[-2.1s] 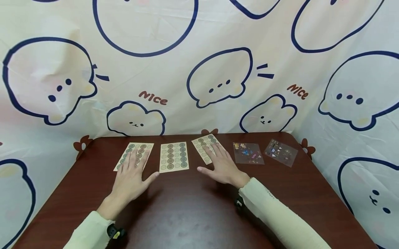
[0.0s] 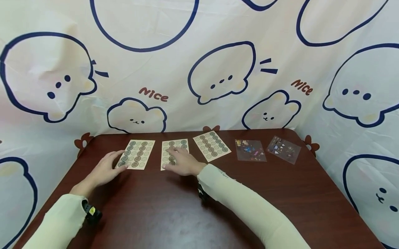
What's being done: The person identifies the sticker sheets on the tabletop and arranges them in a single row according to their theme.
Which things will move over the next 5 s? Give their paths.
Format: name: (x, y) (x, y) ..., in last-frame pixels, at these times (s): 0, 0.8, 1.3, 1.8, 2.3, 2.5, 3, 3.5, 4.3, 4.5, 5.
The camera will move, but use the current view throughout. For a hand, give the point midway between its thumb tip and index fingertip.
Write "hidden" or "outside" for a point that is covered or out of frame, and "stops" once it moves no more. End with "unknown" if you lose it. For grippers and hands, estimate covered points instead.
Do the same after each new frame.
cream sheet of round stickers: (136, 154) (137, 154) (137, 155) (135, 156) (133, 160) (132, 163) (130, 173) (131, 179) stops
left hand: (122, 158) (121, 153) (121, 157) (120, 159) (119, 164) (119, 166) (118, 176) stops
right hand: (160, 157) (152, 160) (152, 162) (152, 164) (151, 166) (150, 167) (145, 175) (140, 178) (140, 179) stops

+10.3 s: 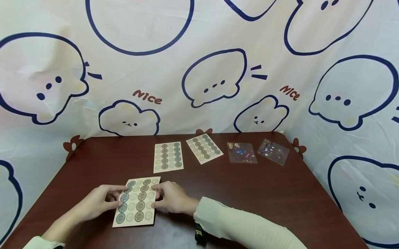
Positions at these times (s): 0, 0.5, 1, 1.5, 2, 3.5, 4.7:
left hand: (122, 196) (125, 201) stops

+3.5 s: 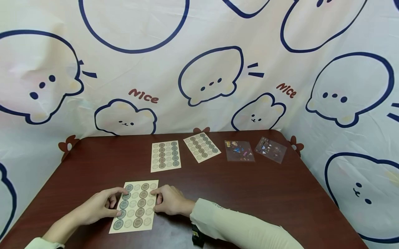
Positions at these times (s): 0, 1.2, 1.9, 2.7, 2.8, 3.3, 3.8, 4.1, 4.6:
left hand: (123, 204) (123, 204) (123, 197) (134, 174) (136, 172) (140, 165) (143, 161) (147, 159) (150, 157)
right hand: (147, 202) (147, 202) (148, 197) (163, 176) (165, 174) (170, 167) (174, 161) stops

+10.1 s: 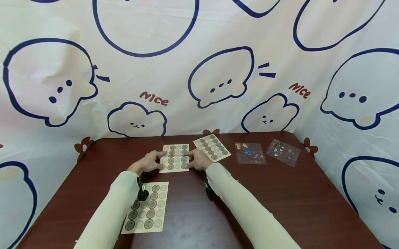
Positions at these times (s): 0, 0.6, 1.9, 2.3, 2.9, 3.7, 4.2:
cream sheet of round stickers: (175, 158) (174, 158) (176, 161) (177, 161) (181, 164) (183, 168) (186, 171)
left hand: (163, 159) (162, 159) (162, 158) (163, 160) (166, 162) (168, 166) (171, 168)
right hand: (180, 160) (180, 161) (181, 158) (182, 158) (185, 161) (188, 164) (191, 167)

